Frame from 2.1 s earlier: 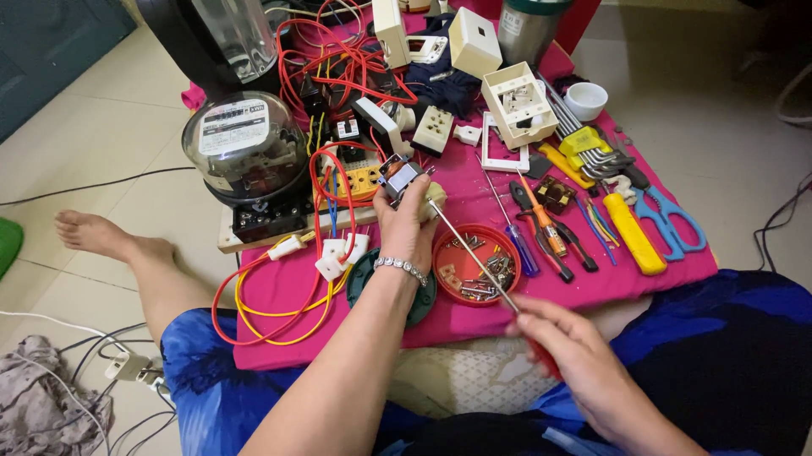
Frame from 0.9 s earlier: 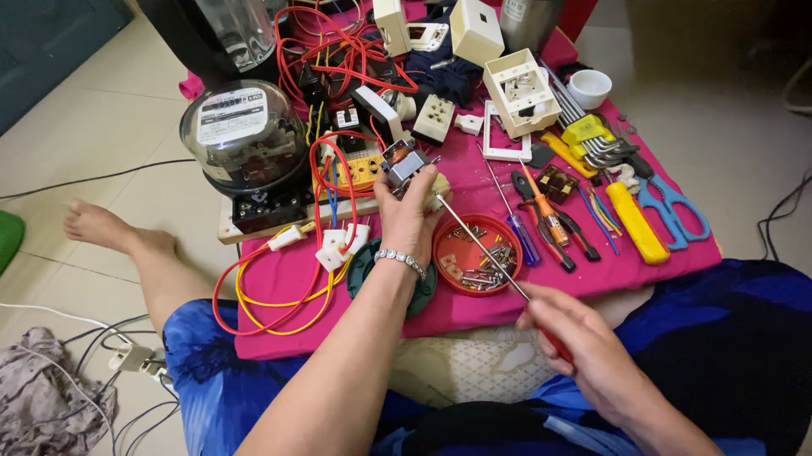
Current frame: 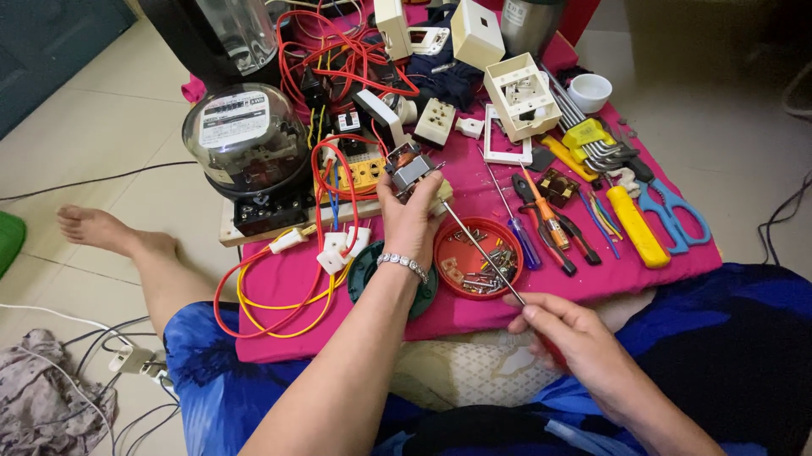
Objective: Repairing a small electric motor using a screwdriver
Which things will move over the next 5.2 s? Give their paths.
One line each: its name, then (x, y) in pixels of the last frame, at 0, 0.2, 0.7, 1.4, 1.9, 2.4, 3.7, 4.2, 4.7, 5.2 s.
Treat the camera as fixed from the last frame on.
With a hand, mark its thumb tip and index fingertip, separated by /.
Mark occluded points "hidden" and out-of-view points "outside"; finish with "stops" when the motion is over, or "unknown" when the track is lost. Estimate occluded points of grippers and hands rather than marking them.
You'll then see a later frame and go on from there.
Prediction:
long red-handled screwdriver: (507, 285) (514, 291) (487, 207) (489, 211) (494, 215) (512, 251) (501, 273) (502, 272) (502, 275) (497, 277)
left hand: (433, 179)/(400, 167) (435, 179)/(400, 166) (446, 169)/(407, 161) (437, 167)/(397, 165) (426, 162)/(392, 172) (415, 170)/(407, 168) (418, 173)/(410, 172) stops
right hand: (533, 312)/(511, 303) (531, 320)/(514, 313) (464, 209)/(455, 217) (474, 237)/(477, 238) (482, 248)/(477, 228) (526, 293)/(520, 260) (535, 312)/(515, 285) (537, 311)/(516, 284) (536, 311)/(514, 287) (528, 315)/(505, 285)

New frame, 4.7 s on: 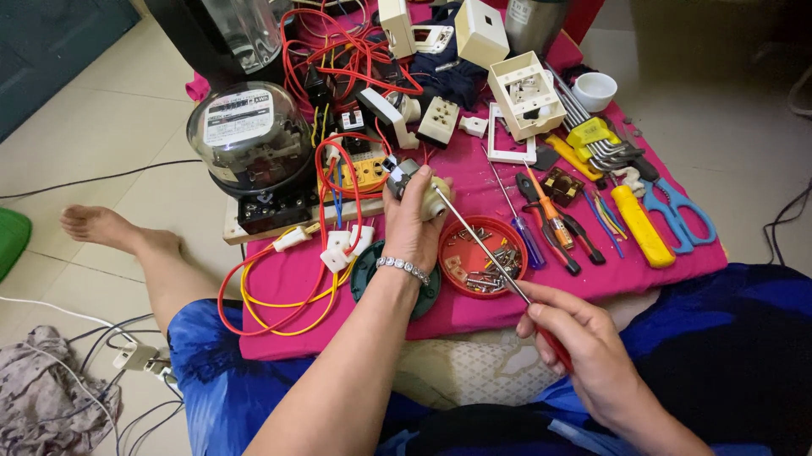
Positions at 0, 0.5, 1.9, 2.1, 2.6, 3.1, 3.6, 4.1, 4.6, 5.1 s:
long red-handled screwdriver: (505, 275) (501, 277) (507, 273) (507, 274) (511, 280) (510, 275) (520, 276) (520, 276) (519, 217) (489, 190)
left hand: (423, 172)/(412, 170) (423, 173)/(409, 169) (427, 174)/(401, 163) (429, 175)/(398, 162) (428, 176)/(399, 163) (427, 177)/(399, 163) (434, 177)/(403, 162) (433, 178)/(397, 161) (452, 170)/(400, 163) (457, 173)/(404, 158)
right hand: (540, 312)/(517, 287) (531, 316)/(508, 286) (538, 311)/(517, 292) (530, 317)/(516, 293) (545, 302)/(507, 292) (538, 312)/(519, 294) (539, 314)/(527, 287) (546, 299)/(520, 289) (494, 235)/(491, 240) (462, 198)/(462, 208)

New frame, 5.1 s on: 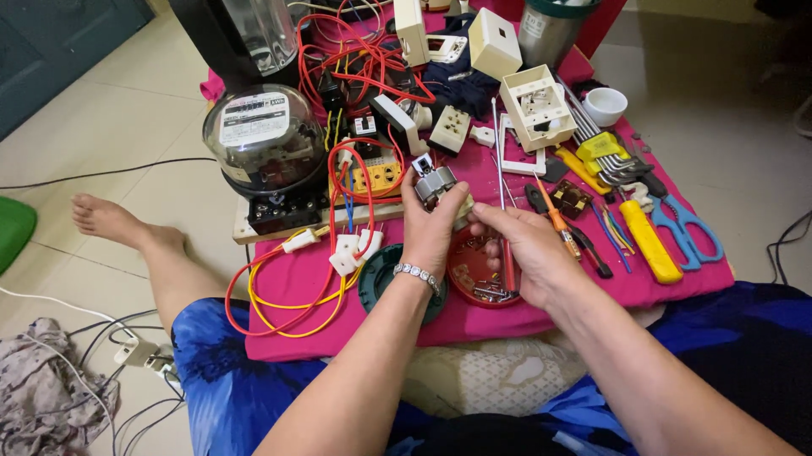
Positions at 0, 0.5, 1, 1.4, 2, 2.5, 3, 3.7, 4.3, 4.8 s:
small electric motor: (435, 185) (435, 187) (438, 186) (436, 185) (416, 182) (421, 183) (425, 187) (424, 187) (427, 192) (431, 194)
long red-handled screwdriver: (502, 200) (504, 188) (506, 187) (505, 188) (499, 226) (508, 224) (496, 236) (484, 233) (530, 226) (547, 209)
round cream plastic motor end cap: (463, 209) (463, 212) (466, 212) (464, 211) (447, 206) (452, 217) (468, 242) (475, 240) (499, 226) (510, 219)
left hand: (471, 183)/(417, 166) (469, 186)/(414, 168) (469, 184)/(414, 167) (469, 184)/(414, 166) (444, 174)/(398, 169) (434, 168)/(401, 171) (430, 172)/(417, 174) (426, 172)/(422, 177) (428, 169)/(417, 178) (413, 177)/(433, 177)
right hand: (476, 207)/(474, 217) (472, 214)/(478, 217) (468, 218)/(478, 217) (467, 217)/(474, 216) (485, 248)/(483, 254) (492, 252)/(492, 249) (469, 261)/(483, 250) (469, 262)/(487, 248) (514, 232)/(515, 237) (530, 227)/(522, 228)

